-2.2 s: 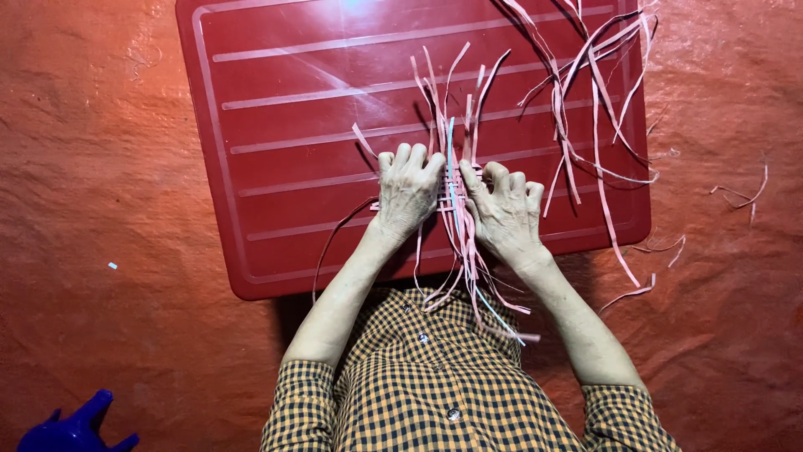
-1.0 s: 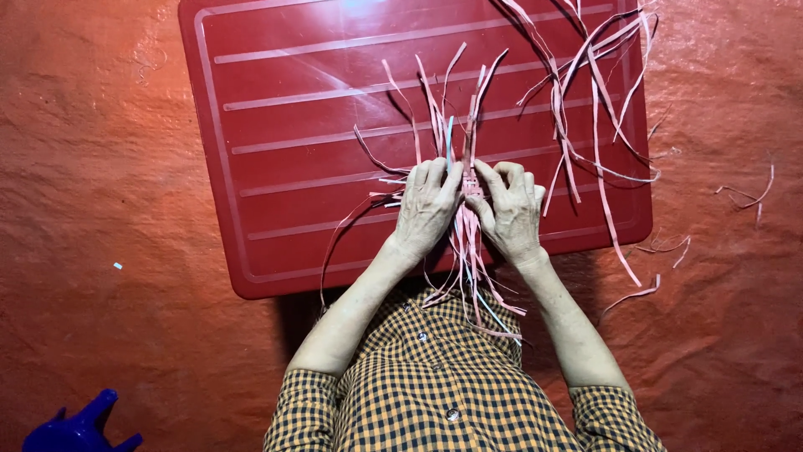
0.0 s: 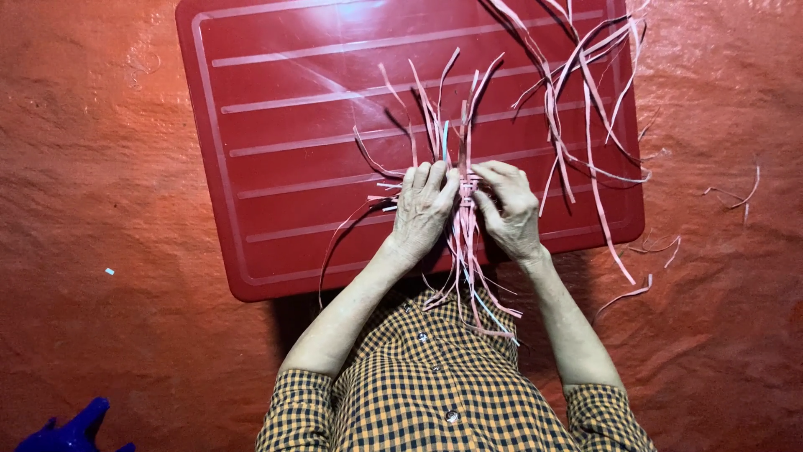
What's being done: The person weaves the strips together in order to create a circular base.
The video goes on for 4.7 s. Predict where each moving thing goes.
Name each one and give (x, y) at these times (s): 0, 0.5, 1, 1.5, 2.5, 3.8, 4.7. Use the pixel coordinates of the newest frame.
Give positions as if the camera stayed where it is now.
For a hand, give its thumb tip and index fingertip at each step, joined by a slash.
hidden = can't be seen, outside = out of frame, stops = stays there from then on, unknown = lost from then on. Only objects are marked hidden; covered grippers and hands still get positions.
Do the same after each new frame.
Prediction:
left hand: (452, 189)/(454, 173) (459, 189)/(457, 170) (463, 196)/(454, 166) (465, 193)/(456, 162) (463, 196)/(456, 168) (458, 194)/(454, 163) (431, 210)/(422, 191)
right hand: (474, 188)/(471, 167) (472, 232)/(468, 218) (474, 227)/(472, 226) (498, 223)/(479, 213) (505, 205)/(485, 210) (543, 173)/(523, 166) (459, 191)/(454, 162)

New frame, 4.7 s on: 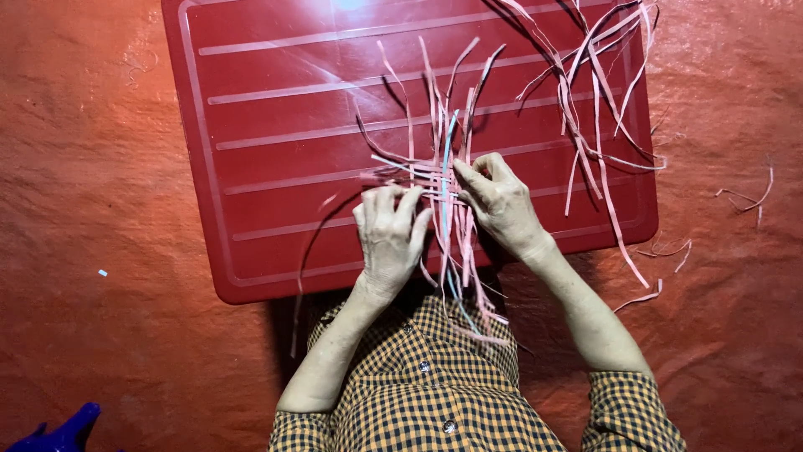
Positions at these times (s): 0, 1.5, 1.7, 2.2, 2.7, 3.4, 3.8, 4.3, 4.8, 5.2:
pink woven strip base: (447, 183) (427, 170) (429, 166) (431, 170) stops
left hand: (428, 211)/(420, 191) (425, 216)/(414, 190) (419, 176)/(404, 148) (428, 127)/(414, 108) (431, 141)/(415, 107) (433, 138)/(424, 104) (399, 132)/(413, 83) (396, 150)/(395, 146) (410, 143)/(406, 140) (401, 158)/(402, 159)
right hand: (458, 193)/(452, 163) (434, 182)/(438, 139) (435, 179)/(452, 148) (437, 180)/(451, 149) (435, 181)/(449, 151) (434, 179)/(444, 153) (434, 178)/(449, 152) (435, 174)/(429, 146) stops

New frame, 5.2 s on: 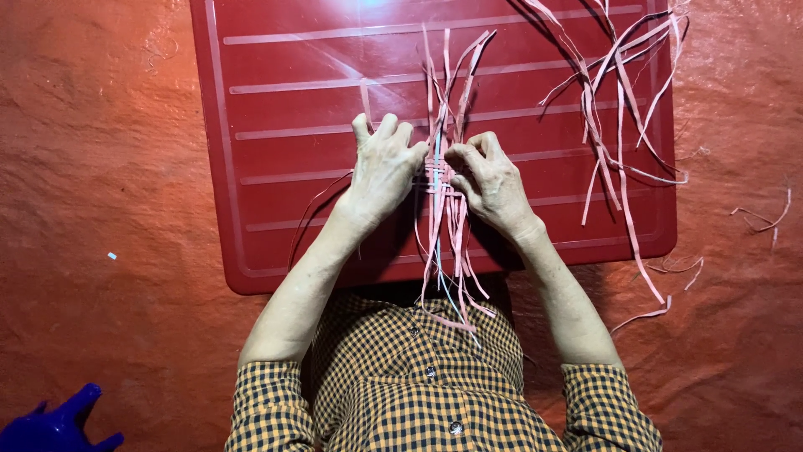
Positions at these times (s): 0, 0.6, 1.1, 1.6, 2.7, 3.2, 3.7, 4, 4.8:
left hand: (412, 158)/(414, 159) (399, 203)/(401, 190) (405, 191)/(402, 171) (408, 170)/(408, 142) (422, 170)/(428, 138) (418, 171)/(429, 141) (417, 171)/(430, 146) (420, 169)/(430, 149) (433, 175)/(445, 152)
right hand: (449, 179)/(444, 151) (449, 178)/(444, 152) (449, 175)/(444, 149) (449, 176)/(445, 148) (449, 174)/(445, 145) (450, 173)/(445, 144) (450, 173)/(446, 146) (450, 173)/(447, 145) (494, 149)/(486, 130)

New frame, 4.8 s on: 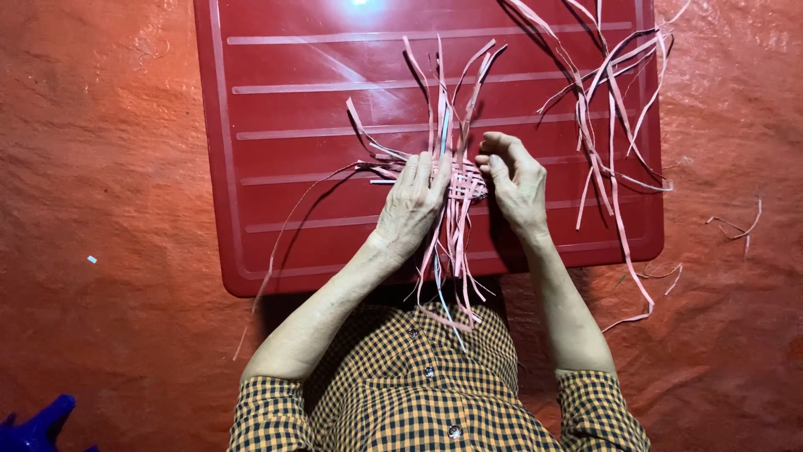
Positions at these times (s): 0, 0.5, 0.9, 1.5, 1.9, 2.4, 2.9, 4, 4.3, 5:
left hand: (432, 179)/(445, 156) (437, 181)/(454, 157) (437, 182)/(453, 158) (438, 181)/(451, 157) (441, 179)/(461, 159) (442, 179)/(461, 159) (441, 183)/(460, 162) (454, 164)/(439, 170) (452, 167)/(440, 171) (450, 170)/(445, 151)
right hand: (493, 154)/(486, 135) (476, 138)/(471, 130) (466, 146)/(472, 135) (479, 142)/(478, 125) (471, 141)/(474, 125) (476, 143)/(478, 133) (472, 160)/(474, 153) (473, 180)/(464, 160) (472, 177)/(461, 165) (474, 171)/(480, 145)

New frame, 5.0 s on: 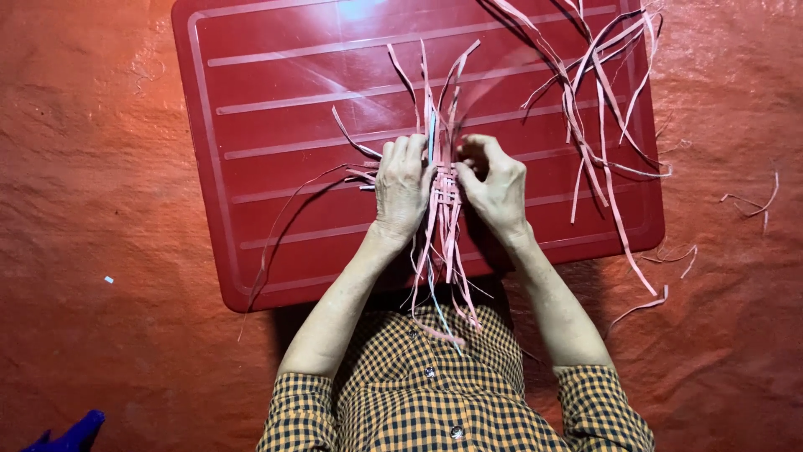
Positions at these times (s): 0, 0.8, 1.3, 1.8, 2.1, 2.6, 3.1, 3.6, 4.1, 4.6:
left hand: (436, 168)/(428, 149) (444, 159)/(436, 157) (447, 161)/(440, 161) (445, 169)/(443, 163) (446, 168)/(441, 166) (449, 166)/(440, 166) (445, 154)/(428, 157) (437, 160)/(426, 164) (432, 174)/(434, 170) (432, 176)/(434, 164)
right hand: (460, 166)/(463, 140) (454, 153)/(460, 141) (457, 154)/(467, 147) (453, 161)/(458, 157) (452, 166)/(450, 162) (454, 177)/(453, 164) (453, 175)/(454, 163) (454, 175)/(454, 168) (454, 171)/(455, 170) (472, 152)/(465, 145)

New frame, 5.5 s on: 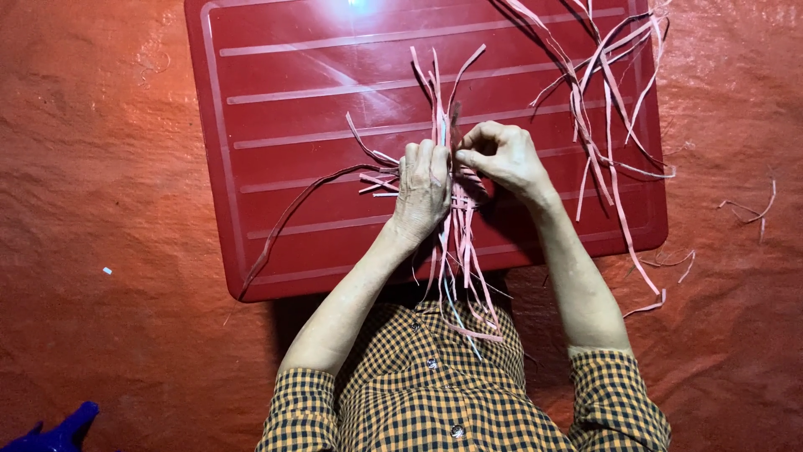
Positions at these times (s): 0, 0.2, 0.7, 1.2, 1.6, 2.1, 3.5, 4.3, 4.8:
left hand: (447, 176)/(445, 164) (447, 175)/(445, 162) (449, 177)/(445, 165) (430, 171)/(438, 150) (420, 176)/(440, 162) (410, 157)/(416, 143) (428, 140)/(432, 139) (432, 157)/(430, 154) (434, 157)/(439, 146)
right hand: (462, 156)/(465, 149) (462, 152)/(465, 151) (478, 146)/(484, 140) (460, 170)/(451, 161) (441, 162)/(448, 161) (443, 162)/(448, 160) stops

